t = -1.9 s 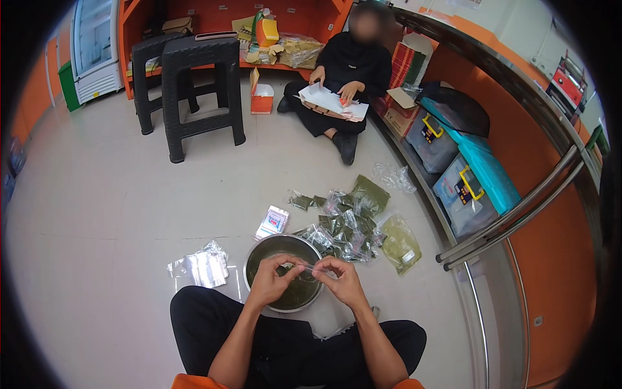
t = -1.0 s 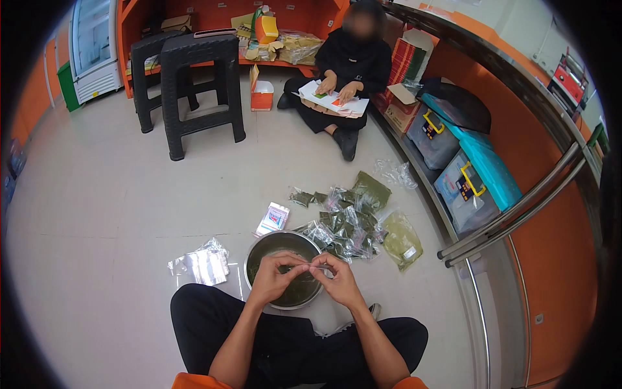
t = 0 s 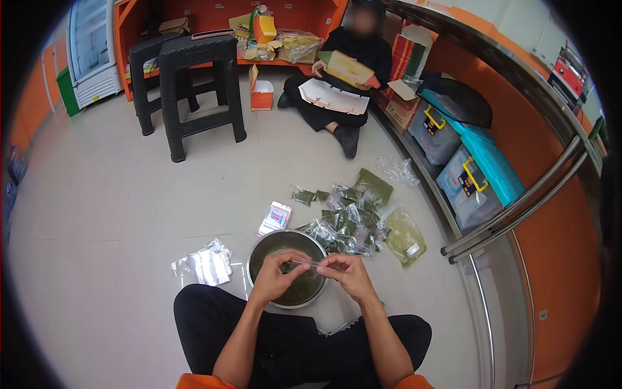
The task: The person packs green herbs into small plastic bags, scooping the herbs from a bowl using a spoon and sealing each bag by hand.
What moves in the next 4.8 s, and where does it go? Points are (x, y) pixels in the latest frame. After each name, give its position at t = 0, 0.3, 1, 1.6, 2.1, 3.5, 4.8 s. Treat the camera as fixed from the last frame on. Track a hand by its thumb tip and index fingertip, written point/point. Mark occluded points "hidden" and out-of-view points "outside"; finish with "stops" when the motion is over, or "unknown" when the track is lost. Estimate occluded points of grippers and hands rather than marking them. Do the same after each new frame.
small clear plastic bag of herbs: (307, 266) (350, 262) (374, 269) stops
small clear zip bag: hidden hidden hidden (208, 253) (193, 246) (312, 251) (311, 264)
left hand: (308, 266)/(307, 262) (300, 257)/(299, 252) (267, 258)/(256, 241) (215, 265)/(209, 259) (198, 247)/(196, 248) (305, 260)/(309, 259) (310, 268)/(306, 273)
right hand: (319, 271)/(319, 267) (338, 257)/(337, 252) (382, 239)/(383, 234) (398, 235)/(398, 230) (389, 235)/(390, 232) (312, 268)/(312, 262) (322, 261)/(324, 258)

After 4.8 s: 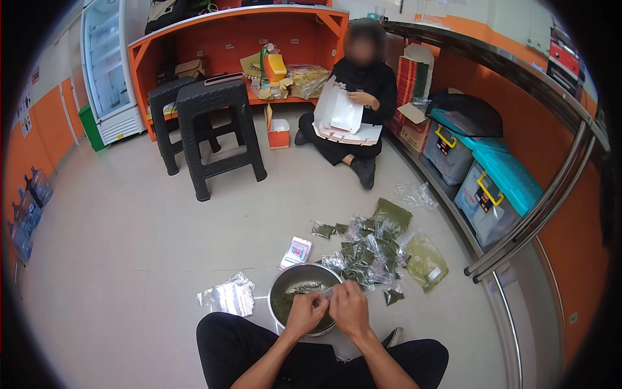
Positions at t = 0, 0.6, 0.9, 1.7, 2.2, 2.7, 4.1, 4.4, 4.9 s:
small clear zip bag: (326, 294) (326, 297) (323, 294) (324, 302) (302, 289) (272, 285) (277, 279) (271, 281) (271, 280)
dark spoon: hidden hidden hidden hidden (340, 288) (318, 301) (324, 308) (337, 299) (347, 298)
left hand: (325, 298)/(321, 302) (330, 306)/(322, 312) (330, 310)/(325, 292) (323, 311)/(328, 295) (310, 289)/(301, 284) (284, 282)/(272, 290) (290, 275)/(284, 283) (284, 275)/(277, 284) (283, 276)/(274, 284)
right hand: (335, 291)/(337, 288) (330, 303)/(328, 296) (323, 301)/(323, 296) (318, 314)/(319, 309) (332, 291)/(330, 285) (333, 307)/(333, 307) (327, 311)/(323, 308) (343, 304)/(339, 304) (355, 301)/(353, 303)

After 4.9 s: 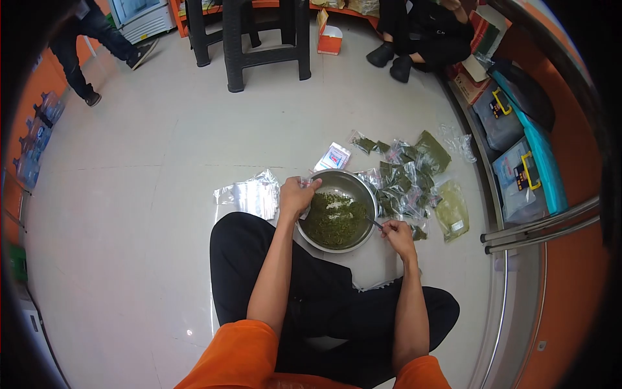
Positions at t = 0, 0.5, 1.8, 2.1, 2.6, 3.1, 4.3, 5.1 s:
small clear zip bag: (305, 184) (306, 184) (335, 193) (337, 196) (339, 199) (350, 208) (347, 202) (345, 197)
dark spoon: (373, 222) (373, 221) (376, 208) (377, 211) (373, 212) (368, 217) (373, 207) (393, 208)
left hand: (320, 180)/(307, 189) (320, 182)/(305, 188) (337, 199)/(335, 183) (333, 202)/(338, 186) (335, 204)/(342, 187) (344, 217)/(351, 201) (363, 213)/(351, 197) (360, 205)/(342, 194)
right hand: (385, 227)/(382, 229) (383, 226)/(380, 226) (390, 214)/(388, 212) (388, 215)/(386, 215) (384, 218)/(382, 215) (379, 221)/(377, 218) (387, 223)/(384, 209) (401, 214)/(401, 206)

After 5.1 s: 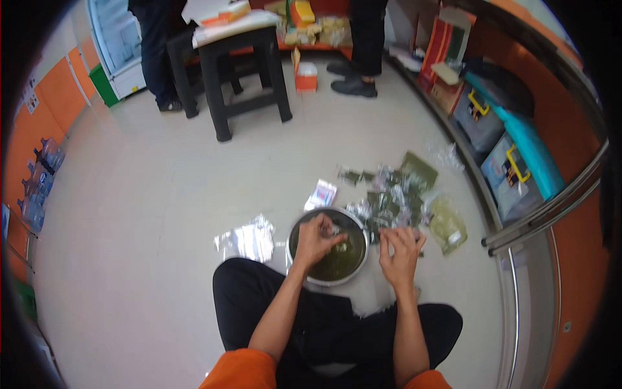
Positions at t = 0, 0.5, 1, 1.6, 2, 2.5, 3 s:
small clear zip bag: (330, 231) (335, 244) (340, 243) stops
left hand: (346, 237)/(328, 229) (345, 233)/(329, 232) (342, 229)/(333, 233) (341, 242)/(339, 242) stops
right hand: (384, 239)/(383, 232) (329, 259)/(337, 247) (344, 244)/(345, 239) (352, 242)/(353, 241) (353, 243)/(354, 242) (353, 246)/(354, 245) (351, 248)/(354, 245)

